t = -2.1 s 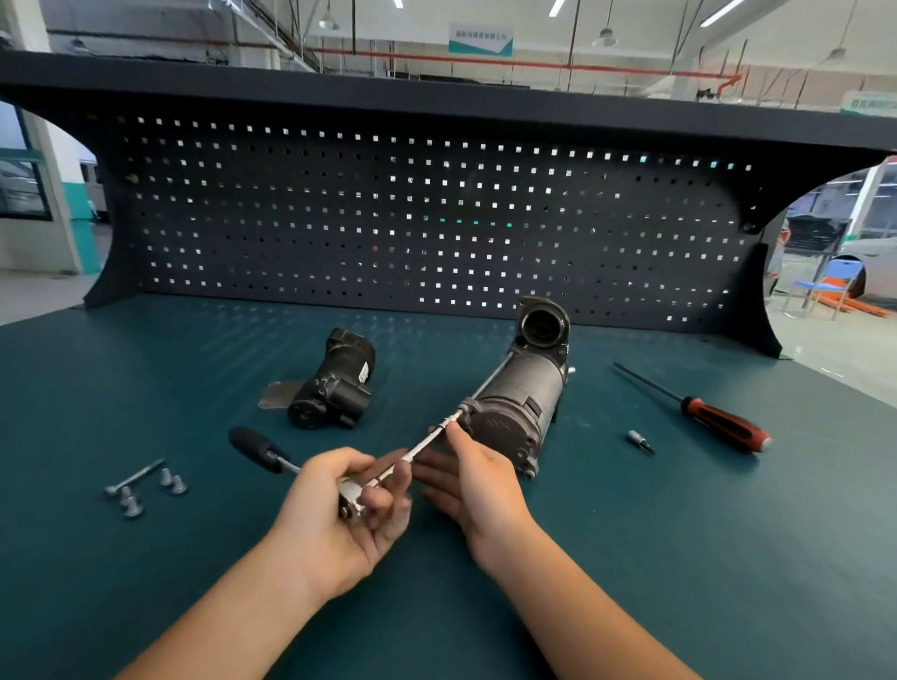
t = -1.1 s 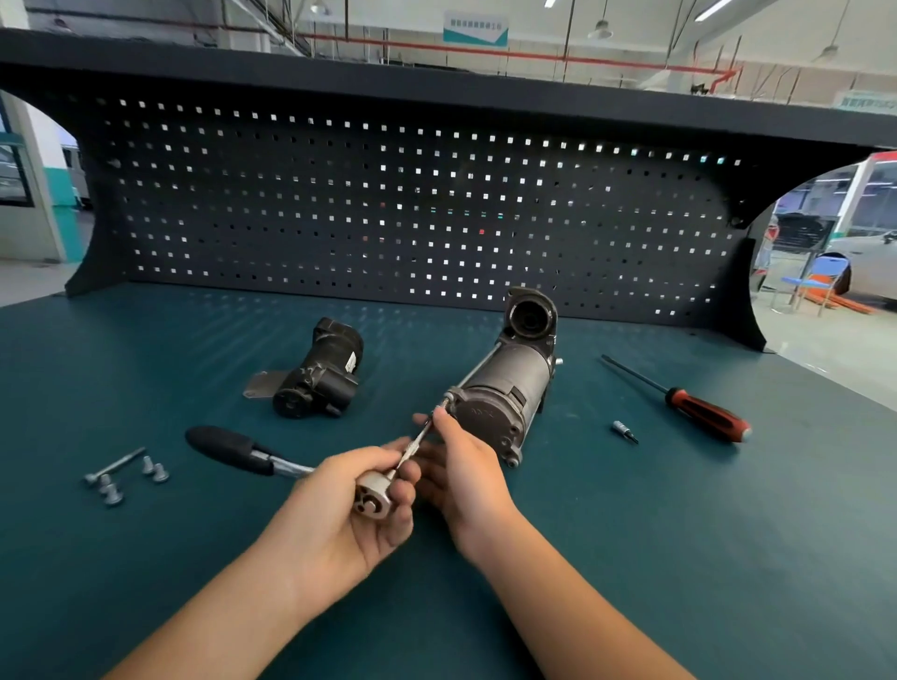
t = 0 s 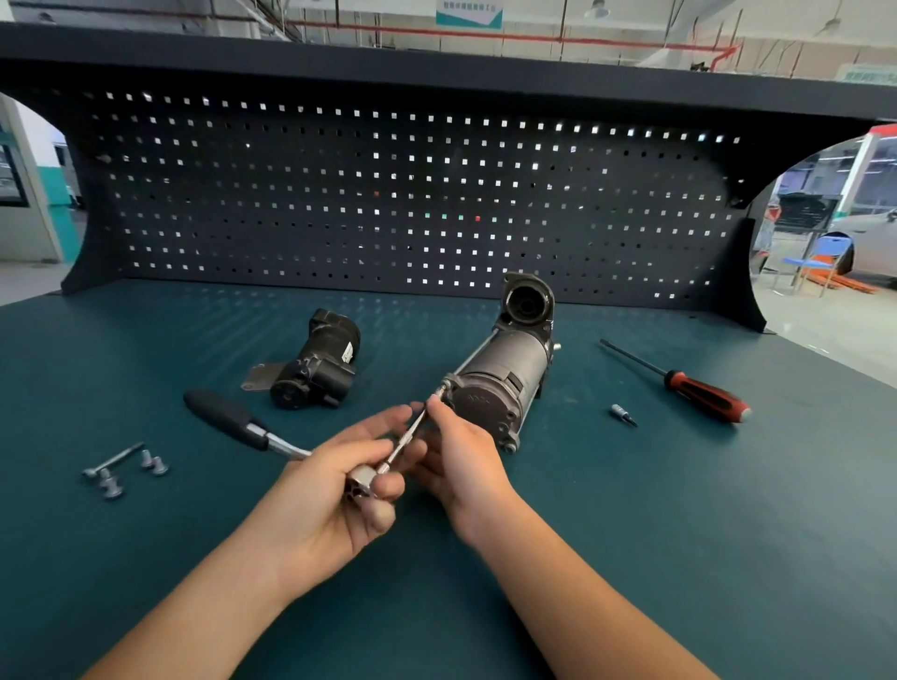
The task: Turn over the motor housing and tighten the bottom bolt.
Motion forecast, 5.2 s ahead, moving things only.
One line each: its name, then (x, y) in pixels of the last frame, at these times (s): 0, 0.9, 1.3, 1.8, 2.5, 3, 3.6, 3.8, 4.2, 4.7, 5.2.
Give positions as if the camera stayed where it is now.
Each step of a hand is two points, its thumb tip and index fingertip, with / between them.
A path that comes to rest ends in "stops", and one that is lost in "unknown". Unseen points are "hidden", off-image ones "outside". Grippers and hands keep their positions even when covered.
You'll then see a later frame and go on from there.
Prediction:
ratchet wrench with extension: (353, 478) (355, 489) (386, 477) (345, 478) (354, 469) (339, 473) (415, 534) (426, 548) (362, 489) (340, 449) (337, 470)
left hand: (397, 446)/(424, 415) (394, 437)/(415, 429) (382, 461)/(422, 418) (386, 439)/(402, 431) (401, 463)/(421, 437) (376, 445)/(401, 438) (396, 482)/(421, 398) (371, 473)/(432, 403) (405, 454)/(425, 435) (375, 463)/(414, 431) (399, 469)/(422, 432)
right hand: (420, 402)/(401, 410) (425, 401)/(406, 415) (418, 399)/(406, 414) (425, 395)/(401, 407) (420, 402)/(405, 412) (419, 400)/(406, 415) (420, 405)/(410, 436) (421, 405)/(406, 432) (417, 408)/(401, 426) stops

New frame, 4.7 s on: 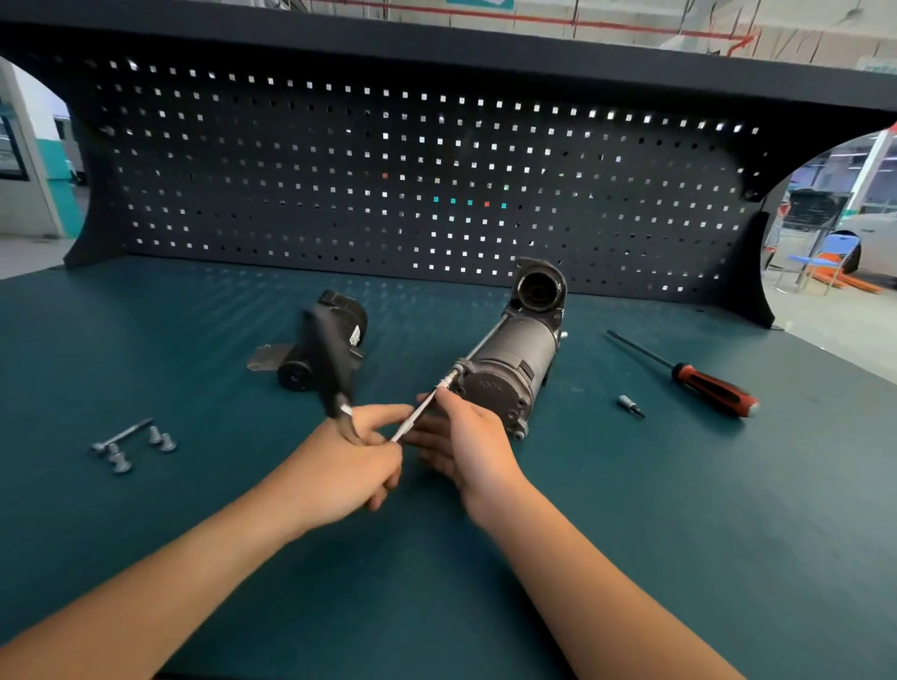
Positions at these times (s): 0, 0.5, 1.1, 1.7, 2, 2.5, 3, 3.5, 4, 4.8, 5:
ratchet wrench with extension: (350, 430) (347, 451) (337, 419) (383, 432) (346, 450) (373, 478) (425, 489) (361, 465) (367, 458) (439, 517) (383, 460)
left hand: (385, 446)/(425, 415) (409, 453)/(433, 416) (391, 438)/(427, 402) (416, 445)/(449, 422) (384, 408)/(387, 408) (418, 446)/(442, 440) (422, 457)/(433, 397) (402, 424)/(424, 434) (414, 472)/(469, 437) (424, 472)/(441, 392) (423, 462)/(445, 451)
right hand: (430, 390)/(412, 404) (435, 388)/(413, 405) (455, 367)/(414, 391) (435, 388)/(415, 400) (419, 393)/(397, 410) (437, 391)/(408, 408) (431, 402)/(417, 404) (429, 393)/(407, 407) (445, 405)/(425, 401) (446, 387)/(420, 402) (430, 408)/(415, 417)

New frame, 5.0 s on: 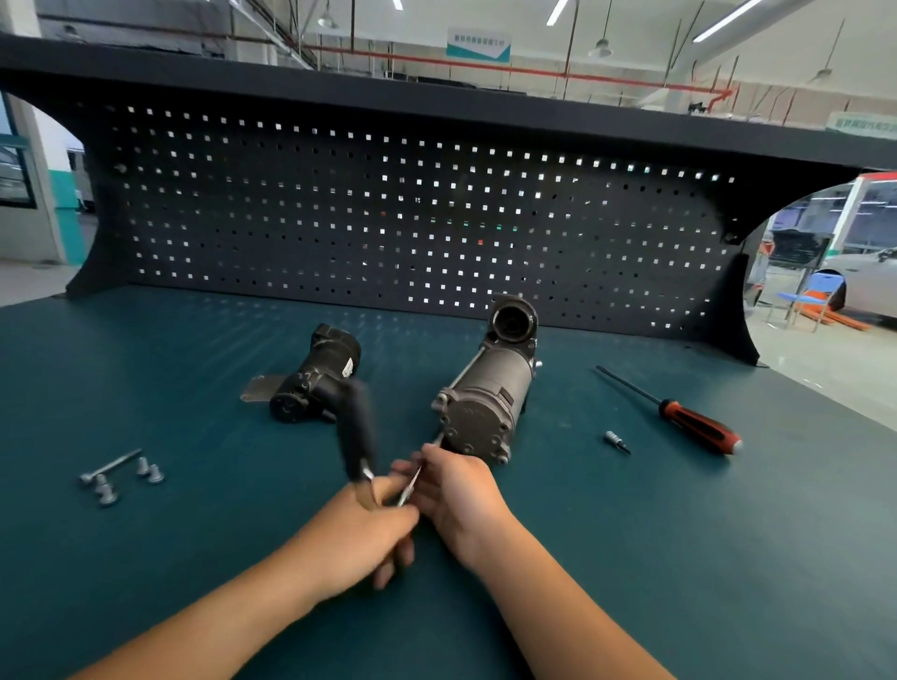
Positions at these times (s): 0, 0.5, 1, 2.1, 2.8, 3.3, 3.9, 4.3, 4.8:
ratchet wrench with extension: (369, 494) (355, 508) (347, 506) (354, 499) (348, 467) (348, 495) (402, 472) (407, 482) (352, 486)
left hand: (409, 496)/(431, 486) (397, 481)/(430, 460) (382, 484)/(419, 453) (393, 482)/(428, 431) (383, 483)/(406, 410) (397, 481)/(419, 451) (390, 494)/(428, 474) (406, 484)/(434, 463) (391, 460)/(417, 442)
right hand: (417, 442)/(402, 451) (415, 424)/(403, 429) (412, 423)/(399, 424) (417, 430)/(394, 428) (417, 420)/(396, 433) (432, 416)/(411, 431) (408, 423)/(403, 439) (410, 424)/(398, 438) (400, 424)/(383, 442)

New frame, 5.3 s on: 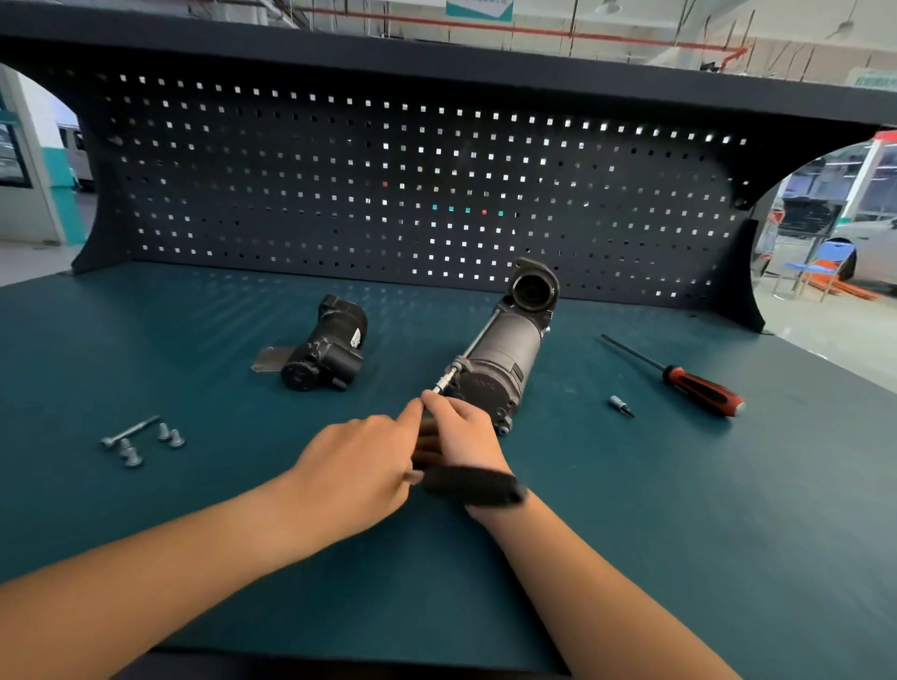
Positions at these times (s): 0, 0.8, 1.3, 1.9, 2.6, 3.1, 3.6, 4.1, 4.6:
ratchet wrench with extension: (421, 478) (340, 412) (383, 435) (341, 425) (368, 443) (401, 440) (343, 426) (382, 450) (428, 491)
silver motor housing: (506, 348) (489, 338) (507, 337) (510, 338) (504, 332) (504, 333) (498, 334) (505, 332) (507, 334)
left hand: (405, 442)/(426, 376) (380, 399)/(395, 391) (396, 430)/(424, 413) (381, 398)/(401, 388) (409, 427)/(433, 410) (394, 445)/(423, 434) (395, 414)/(411, 398) (419, 435)/(445, 408) (406, 455)/(404, 468)
right hand: (413, 396)/(410, 417) (465, 364)/(477, 315) (477, 377)/(474, 348) (477, 375)/(475, 343) (478, 375)/(474, 342) (481, 376)/(475, 345) (477, 373)/(477, 340) (484, 378)/(482, 344) (489, 381)/(500, 320)

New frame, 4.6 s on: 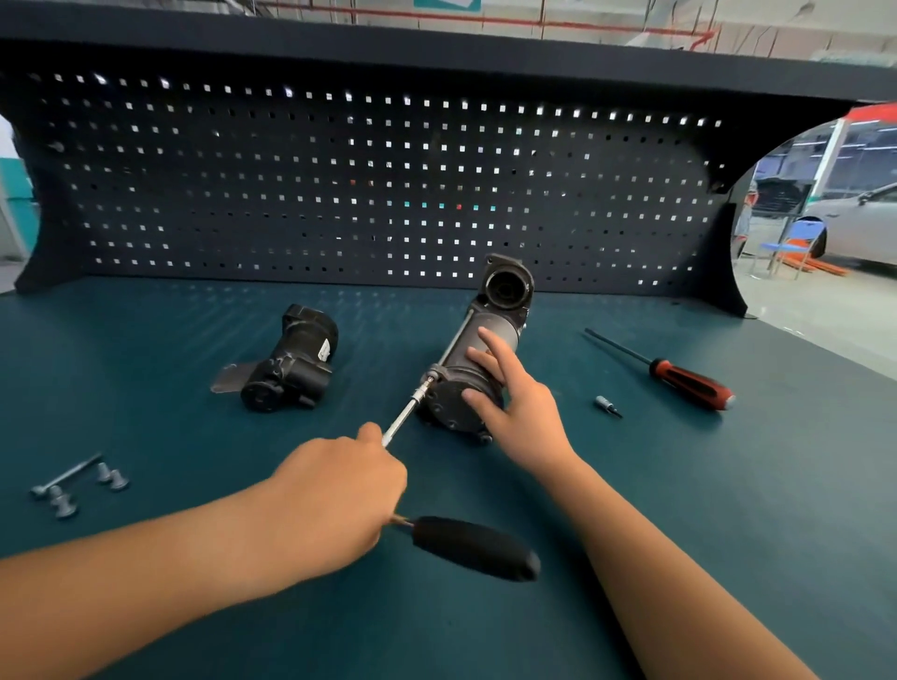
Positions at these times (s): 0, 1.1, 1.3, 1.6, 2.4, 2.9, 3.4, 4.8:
ratchet wrench with extension: (404, 522) (328, 462) (372, 460) (314, 470) (322, 475) (270, 427) (252, 465) (263, 455)
silver motor housing: (481, 344) (476, 347) (480, 347) (475, 348) (475, 346) (463, 344) (454, 343) (442, 333)
left hand: (378, 482)/(375, 499) (376, 481)/(410, 450) (366, 478)/(365, 476) (351, 467)/(384, 438) (364, 464)/(392, 437) (317, 430)/(356, 413) (299, 447)/(338, 445) (304, 456)/(330, 428)
right hand: (467, 392)/(476, 325) (456, 394)/(488, 322) (457, 403)/(496, 320) (460, 437)/(502, 341) (473, 416)/(496, 360) (461, 440)/(482, 355) (460, 426)/(466, 421) (387, 406)/(380, 376)

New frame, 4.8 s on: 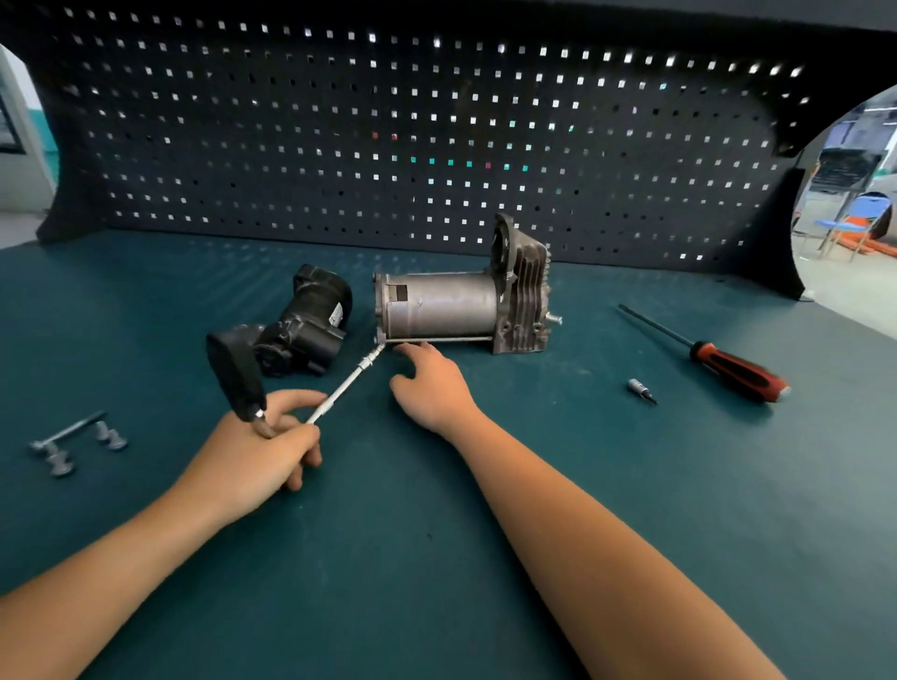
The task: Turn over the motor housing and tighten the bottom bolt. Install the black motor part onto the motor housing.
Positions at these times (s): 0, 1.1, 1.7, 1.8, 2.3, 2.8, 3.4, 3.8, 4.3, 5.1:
ratchet wrench with extension: (264, 423) (318, 433) (307, 491) (295, 490) (234, 473) (237, 490) (217, 481) (218, 494) stops
silver motor housing: (462, 301) (455, 296) (455, 299) (455, 299) (472, 318) (467, 305) (469, 310) (465, 315) (459, 319) (466, 381)
black motor part: (308, 322) (308, 322) (308, 322) (308, 322) (308, 322) (308, 322) (308, 322) (308, 322) (304, 315) (455, 283)
left hand: (309, 426)/(336, 398) (321, 428)/(334, 428) (322, 444)/(346, 375) (308, 449)/(338, 383) (254, 439)/(288, 379) (245, 450)/(300, 395) (252, 492)/(275, 436) (276, 410)/(295, 343) (314, 346)/(293, 292) (452, 336)/(437, 254)
right hand: (399, 377)/(394, 344) (483, 321)/(485, 320) (481, 235)/(527, 210) (495, 241)/(503, 241) (491, 246)/(502, 220) (387, 317)/(409, 322) (416, 344)/(434, 358) (412, 365)/(413, 361) (429, 367)/(429, 341) (444, 351)/(475, 282)

